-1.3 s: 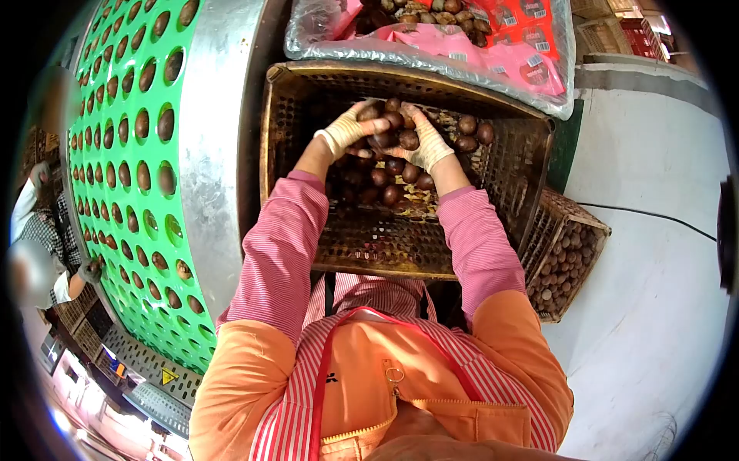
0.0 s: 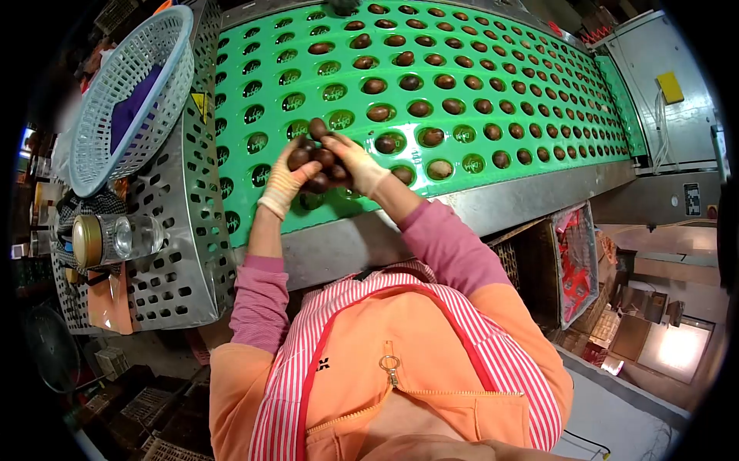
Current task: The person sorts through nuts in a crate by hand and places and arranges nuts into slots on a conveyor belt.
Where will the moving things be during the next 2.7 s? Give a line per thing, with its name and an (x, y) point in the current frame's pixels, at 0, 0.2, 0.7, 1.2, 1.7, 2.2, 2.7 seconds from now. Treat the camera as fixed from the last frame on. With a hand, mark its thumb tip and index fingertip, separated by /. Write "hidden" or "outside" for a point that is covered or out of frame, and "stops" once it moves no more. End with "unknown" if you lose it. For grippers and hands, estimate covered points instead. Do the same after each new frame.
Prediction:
handful of dark brown nuts: (318, 159) (284, 156) (298, 155) (424, 174) (478, 161) hidden hidden
left hand: (319, 166)/(306, 137) (283, 157)/(268, 151) (321, 154)/(303, 141) (424, 191)/(425, 157) (471, 146)/(474, 126) (305, 146)/(298, 125) (296, 212)/(292, 195)
right hand: (325, 139)/(320, 137) (302, 142)/(313, 127) (336, 149)/(335, 129) (426, 174)/(414, 160) (475, 168)/(483, 159) (482, 166)/(491, 157) (483, 172)/(490, 163)

